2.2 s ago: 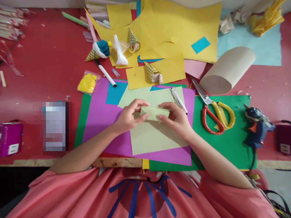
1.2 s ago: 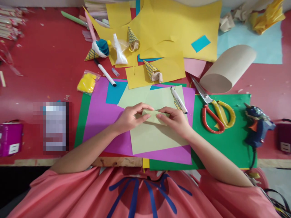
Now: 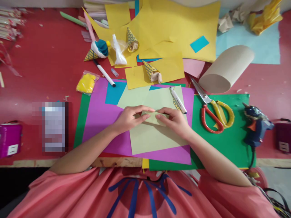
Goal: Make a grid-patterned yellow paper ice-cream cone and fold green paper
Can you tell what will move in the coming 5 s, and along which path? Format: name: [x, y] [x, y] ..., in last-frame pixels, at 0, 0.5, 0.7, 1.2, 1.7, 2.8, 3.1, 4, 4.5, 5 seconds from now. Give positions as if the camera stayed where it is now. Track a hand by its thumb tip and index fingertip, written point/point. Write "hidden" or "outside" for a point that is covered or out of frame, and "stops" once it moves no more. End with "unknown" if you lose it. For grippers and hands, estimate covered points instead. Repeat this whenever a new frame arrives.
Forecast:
small pale green paper: [152, 118] [152, 124] [155, 114] [153, 115] [152, 116] [154, 115] [155, 113] [159, 108] [158, 106] [154, 113]
left hand: [150, 116]/[153, 112] [150, 116]/[152, 107] [151, 119]/[148, 117] [149, 115]/[141, 121] [150, 114]/[142, 118] [149, 116]/[142, 119] [150, 117]/[142, 121] [152, 117]/[143, 121] [151, 117]/[144, 120] [146, 113]/[148, 100]
right hand: [156, 115]/[156, 118] [154, 121]/[159, 126] [159, 114]/[162, 120] [156, 115]/[161, 121] [156, 116]/[161, 122] [158, 115]/[162, 121] [159, 113]/[162, 119] [162, 109]/[165, 115] [160, 111]/[165, 118] [156, 116]/[165, 120]

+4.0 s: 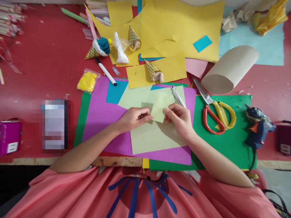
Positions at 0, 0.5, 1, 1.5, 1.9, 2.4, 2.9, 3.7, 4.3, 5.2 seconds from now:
small pale green paper: [161, 108] [159, 106] [155, 113] [155, 113] [156, 113] [157, 112] [163, 111] [164, 119] [161, 124] [156, 121]
left hand: [153, 117]/[144, 121] [152, 117]/[145, 119] [148, 113]/[149, 99] [145, 109]/[146, 118] [146, 109]/[148, 115] [149, 113]/[147, 97] [153, 117]/[156, 113] [150, 117]/[151, 119] [152, 118]/[150, 120] [152, 117]/[150, 119]
right hand: [164, 109]/[166, 115] [161, 111]/[166, 118] [158, 116]/[166, 120] [161, 112]/[164, 120] [167, 106]/[167, 113] [158, 115]/[158, 117] [160, 112]/[157, 112] [161, 117]/[157, 114] [157, 120]/[154, 120] [158, 115]/[157, 117]

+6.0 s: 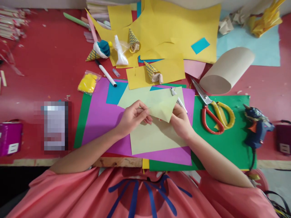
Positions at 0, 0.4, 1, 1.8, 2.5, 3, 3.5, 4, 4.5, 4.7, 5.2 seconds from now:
small pale green paper: [164, 110] [163, 110] [162, 106] [161, 108] [163, 104] [164, 104] [166, 104] [165, 104] [164, 105] [160, 105] [161, 112]
left hand: [150, 109]/[145, 112] [156, 113]/[153, 118] [155, 108]/[149, 117] [155, 100]/[153, 110] [156, 103]/[159, 101] [154, 104]/[160, 100] [155, 104]/[159, 99] [154, 103]/[159, 98] [151, 102]/[157, 98] [148, 100]/[155, 99] [149, 106]/[159, 104]
right hand: [162, 111]/[159, 106] [159, 111]/[156, 113] [159, 105]/[159, 109] [160, 104]/[160, 106] [164, 102]/[162, 98] [165, 105]/[161, 102] [165, 106]/[163, 102] [159, 105]/[160, 105] [159, 107]/[158, 107] [172, 100]/[158, 102] [162, 106]/[161, 106]

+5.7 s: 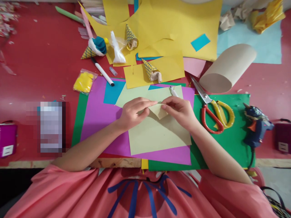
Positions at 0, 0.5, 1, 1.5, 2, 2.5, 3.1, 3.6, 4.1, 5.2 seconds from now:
small pale green paper: [158, 110] [158, 111] [161, 107] [163, 105] [159, 113] [156, 114] [159, 110] [159, 110] [158, 109] [156, 112]
left hand: [148, 107]/[158, 103] [156, 108]/[156, 107] [154, 105]/[155, 105] [152, 102]/[151, 103] [152, 102]/[151, 105] [155, 105]/[154, 107] [157, 117]/[161, 107] [156, 111]/[161, 108] [156, 113]/[160, 113] [157, 112]/[156, 112]
right hand: [162, 105]/[161, 107] [160, 106]/[160, 107] [164, 101]/[164, 104] [172, 95]/[165, 98] [165, 111]/[158, 102] [162, 112]/[161, 107] [161, 111]/[160, 108] [162, 110]/[162, 111] [159, 114]/[158, 117] [160, 106]/[162, 108]

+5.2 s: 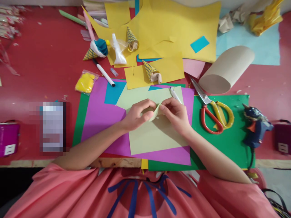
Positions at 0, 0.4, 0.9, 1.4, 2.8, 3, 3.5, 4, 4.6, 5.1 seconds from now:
small pale green paper: [156, 112] [153, 108] [157, 111] [157, 110] [157, 104] [156, 105] [156, 106] [156, 108] [162, 112] [160, 114]
left hand: [157, 112]/[156, 112] [157, 110]/[154, 106] [156, 107]/[156, 107] [156, 107]/[156, 108] [156, 106]/[148, 110] [153, 106]/[149, 113] [156, 109]/[148, 114] [155, 109]/[152, 109] [153, 112]/[161, 111] [149, 111]/[157, 112]
right hand: [160, 106]/[162, 109] [158, 107]/[160, 109] [160, 106]/[162, 112] [157, 107]/[163, 114] [158, 107]/[164, 115] [160, 106]/[166, 114] [159, 108]/[162, 114] [157, 109]/[162, 114] [161, 108]/[160, 112] [160, 109]/[157, 112]

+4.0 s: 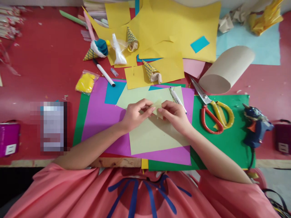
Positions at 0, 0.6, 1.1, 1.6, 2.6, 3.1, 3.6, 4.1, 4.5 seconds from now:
small pale green paper: [156, 108] [162, 112] [160, 114] [158, 110] [157, 113] [157, 113] [154, 108] stops
left hand: [156, 109]/[152, 109] [153, 112]/[162, 111] [149, 111]/[157, 112] [152, 108]/[157, 105] [155, 110]/[148, 118] [153, 107]/[146, 116] [153, 105]/[148, 112] [152, 110]/[145, 117] [156, 112]/[149, 116]

